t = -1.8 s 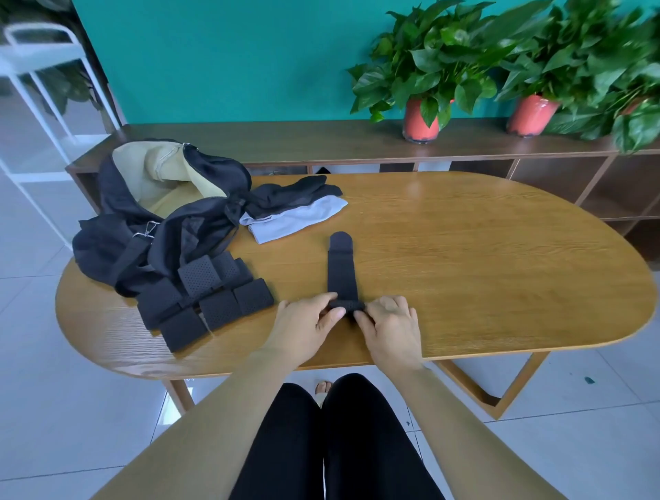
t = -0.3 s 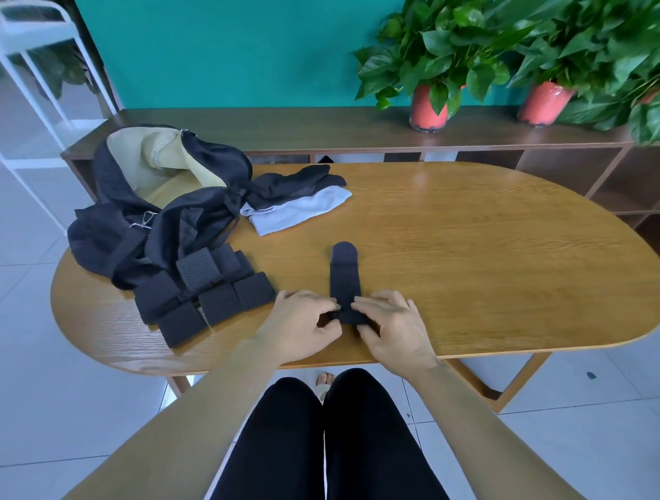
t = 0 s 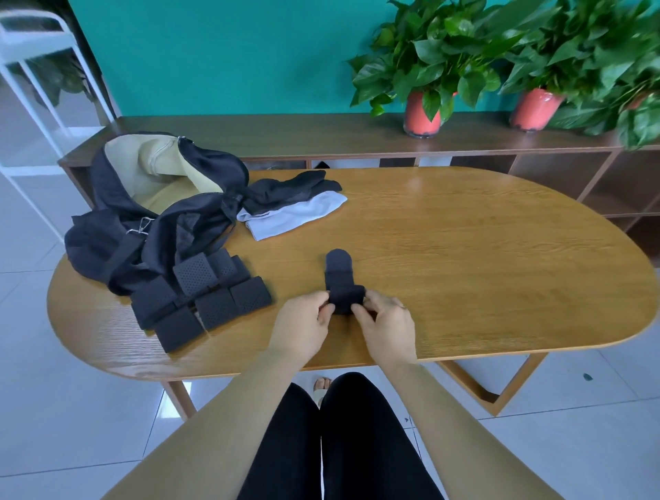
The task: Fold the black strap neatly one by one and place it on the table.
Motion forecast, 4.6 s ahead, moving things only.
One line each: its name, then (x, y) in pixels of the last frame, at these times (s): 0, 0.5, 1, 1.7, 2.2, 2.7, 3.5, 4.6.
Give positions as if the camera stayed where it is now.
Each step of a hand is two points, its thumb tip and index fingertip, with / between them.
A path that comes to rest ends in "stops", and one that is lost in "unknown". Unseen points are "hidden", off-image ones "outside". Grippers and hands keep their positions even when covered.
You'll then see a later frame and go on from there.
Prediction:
black strap: (341, 286) (339, 286) (347, 288) (347, 295) (350, 295) (353, 299) (335, 299) (236, 294)
left hand: (329, 304)/(321, 320) (331, 300)/(326, 277) (337, 313)/(341, 283) (335, 295)/(320, 313) (338, 288)/(331, 306) (334, 299)/(349, 279) (312, 305)/(328, 291) (215, 312)/(220, 300)
right hand: (356, 305)/(359, 300) (352, 297)/(359, 284) (356, 301)/(362, 281) (363, 301)/(359, 310) (366, 299)/(365, 307) (368, 297)/(369, 291) (345, 309)/(335, 290) (235, 291)/(233, 280)

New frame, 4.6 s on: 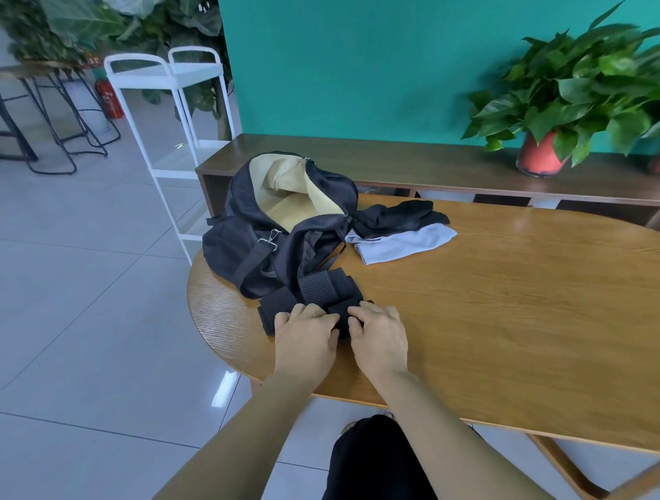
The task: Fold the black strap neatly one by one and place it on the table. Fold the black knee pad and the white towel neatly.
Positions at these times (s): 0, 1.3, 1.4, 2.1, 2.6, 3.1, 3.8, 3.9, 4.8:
black knee pad: (395, 216) (402, 213) (402, 214) (453, 243) (451, 247) (485, 254) (499, 281) (496, 285) (500, 290)
black knee pad: hidden (440, 211) (440, 211) (481, 284) (478, 268) (520, 291) (558, 281) (560, 279) (562, 286)
white towel: (404, 243) (410, 240) (411, 241) (488, 278) (490, 272) (528, 276) (595, 291) (614, 312) (614, 312)
left hand: (332, 332)/(337, 321) (381, 228)/(378, 203) (381, 231)/(375, 214) (468, 267)/(470, 276) (484, 304)/(475, 267) (508, 294)/(516, 280) (513, 322)/(507, 291) (499, 299)/(490, 288) (494, 289)/(497, 257)
right hand: (355, 315)/(350, 303) (408, 247)/(401, 244) (413, 250)/(405, 258) (512, 282)/(497, 276) (491, 277)/(489, 294) (536, 295)/(546, 310) (607, 306)/(600, 301) (579, 310)/(568, 299) (528, 304)/(519, 293)

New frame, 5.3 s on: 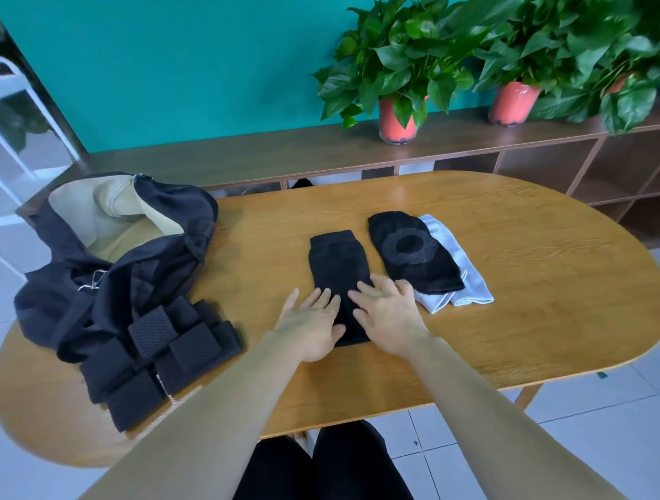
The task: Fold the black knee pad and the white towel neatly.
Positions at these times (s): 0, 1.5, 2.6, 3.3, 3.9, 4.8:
black knee pad: (340, 283) (327, 309) (330, 321) (329, 350) (325, 328) (315, 325)
left hand: (341, 318)/(336, 288) (306, 291)/(297, 262) (322, 356)/(318, 313) (327, 418)/(321, 391) (303, 352)/(297, 316) (335, 392)/(330, 337)
right hand: (355, 303)/(348, 283) (331, 274)/(344, 249) (346, 353)/(348, 318) (372, 409)/(348, 374) (357, 339)/(363, 332) (352, 351)/(348, 336)

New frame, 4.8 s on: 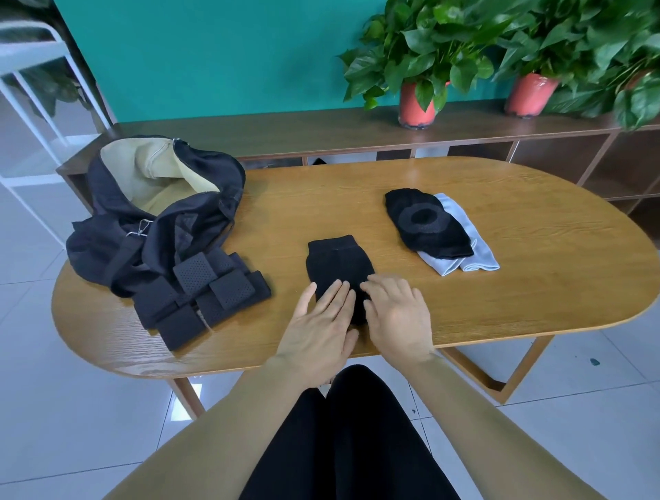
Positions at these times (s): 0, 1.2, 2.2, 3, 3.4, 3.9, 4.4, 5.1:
black knee pad: (339, 273) (351, 276) (351, 288) (353, 297) (350, 298) (350, 294) (352, 291) (346, 306)
left hand: (357, 325)/(352, 284) (337, 313)/(345, 300) (337, 278)/(336, 251) (362, 353)/(351, 320) (338, 315)/(339, 299) (335, 299)/(321, 266) (344, 313)/(358, 290) (339, 357)/(354, 307)
right hand: (371, 299)/(367, 287) (389, 280)/(373, 266) (379, 288)/(363, 277) (386, 354)/(377, 318) (384, 312)/(384, 317) (384, 304)/(386, 316) (379, 302)/(389, 296) (383, 354)/(363, 321)

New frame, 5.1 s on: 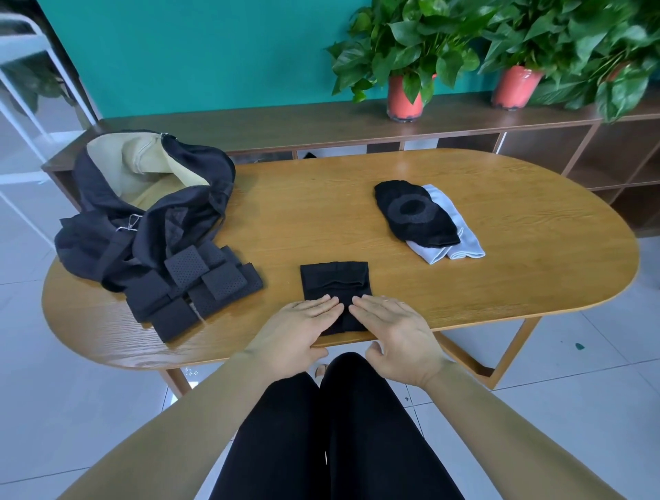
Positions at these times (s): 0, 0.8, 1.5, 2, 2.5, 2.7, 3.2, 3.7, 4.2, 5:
black knee pad: (337, 295) (336, 293) (336, 289) (337, 286) (330, 285) (332, 281) (344, 248) (345, 220) (342, 204) (342, 206)
black knee pad: (416, 213) (416, 213) (416, 213) (416, 213) (416, 213) (416, 213) (416, 213) (416, 213) (404, 204) (402, 210)
left hand: (331, 345)/(345, 296) (320, 288)/(318, 291) (309, 268)/(298, 278) (319, 301)/(323, 281) (317, 296)/(314, 264) (317, 289)/(317, 259) (338, 269)/(342, 246) (341, 237)/(343, 219) (335, 218)/(339, 201) (316, 231)/(322, 209)
right hand: (373, 340)/(354, 309) (362, 285)/(356, 286) (359, 269)/(366, 281) (359, 274)/(362, 262) (349, 298)/(341, 287) (348, 298)/(342, 287) (360, 261)/(353, 240) (360, 230)/(352, 210) (426, 214)/(436, 215) (411, 213)/(408, 217)

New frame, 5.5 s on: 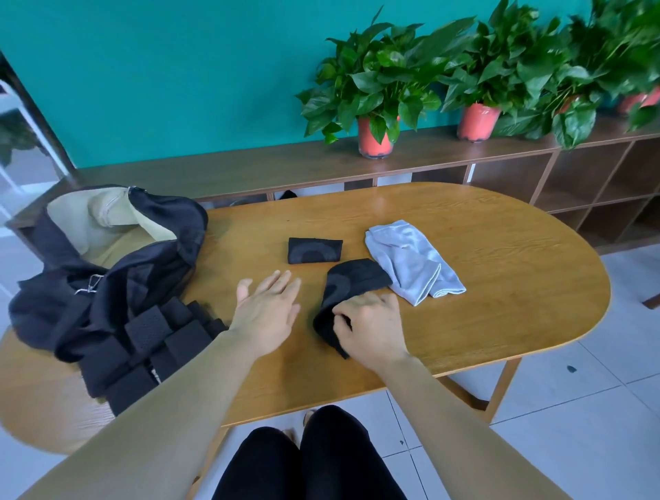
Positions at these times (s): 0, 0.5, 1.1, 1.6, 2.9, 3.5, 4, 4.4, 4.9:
black knee pad: (345, 296) (343, 315) (310, 326) (313, 330) (302, 327) (306, 332) (305, 334) (307, 328) (306, 328)
left hand: (296, 298)/(299, 272) (336, 318)/(331, 286) (295, 310)/(289, 298) (313, 309)/(291, 277) (299, 362)/(291, 323) (310, 413)/(302, 368) (288, 359)/(287, 336) (286, 343)/(275, 323) (283, 343)/(270, 334)
right hand: (343, 316)/(337, 322) (372, 327)/(365, 342) (348, 328)/(345, 344) (312, 291)/(314, 264) (320, 363)/(320, 326) (354, 403)/(334, 369) (340, 348)/(349, 366) (339, 334)/(344, 346) (338, 331)/(348, 338)

